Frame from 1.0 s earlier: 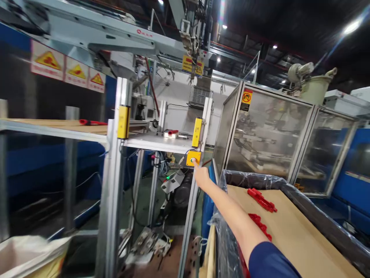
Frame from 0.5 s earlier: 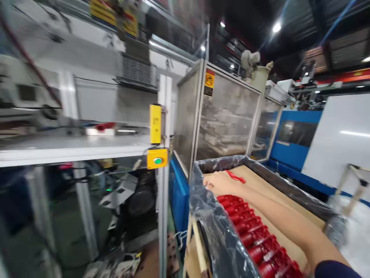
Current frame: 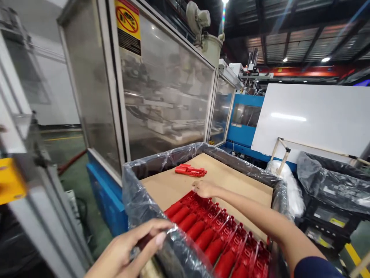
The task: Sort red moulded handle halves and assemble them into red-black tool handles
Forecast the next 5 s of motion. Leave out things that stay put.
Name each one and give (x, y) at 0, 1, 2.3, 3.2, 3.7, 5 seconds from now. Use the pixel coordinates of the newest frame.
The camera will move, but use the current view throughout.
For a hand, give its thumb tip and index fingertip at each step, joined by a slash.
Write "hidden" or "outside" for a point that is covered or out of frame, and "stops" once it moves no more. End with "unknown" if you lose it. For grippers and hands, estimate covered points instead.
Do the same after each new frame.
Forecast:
red moulded handle half: (178, 206) (179, 163) (191, 144) (195, 152) (193, 148) (181, 165)
red moulded handle half: (186, 212) (186, 212) (193, 200) (192, 145) (195, 154) (197, 161)
red moulded handle half: (194, 218) (194, 218) (194, 218) (194, 218) (194, 218) (209, 169)
left hand: (170, 223)/(174, 218) (184, 166)/(193, 166) (201, 150)/(204, 148) (201, 160)/(205, 160) (200, 152)/(204, 152) (204, 173)/(214, 170)
right hand: (191, 194)/(193, 190) (201, 143)/(209, 162) (196, 195)/(204, 195) (216, 141)/(221, 142) (215, 146)/(222, 149) (227, 159)/(227, 159)

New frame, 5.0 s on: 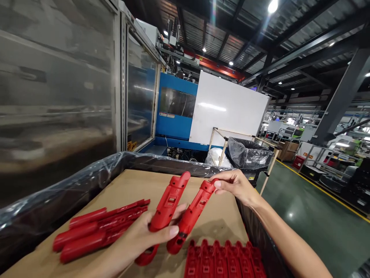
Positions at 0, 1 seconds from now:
red moulded handle half: (164, 216) (160, 226)
red moulded handle half: (193, 215) (183, 226)
left hand: (179, 225)/(184, 205) (182, 237)/(175, 239)
right hand: (213, 184)/(206, 181) (203, 180)/(198, 180)

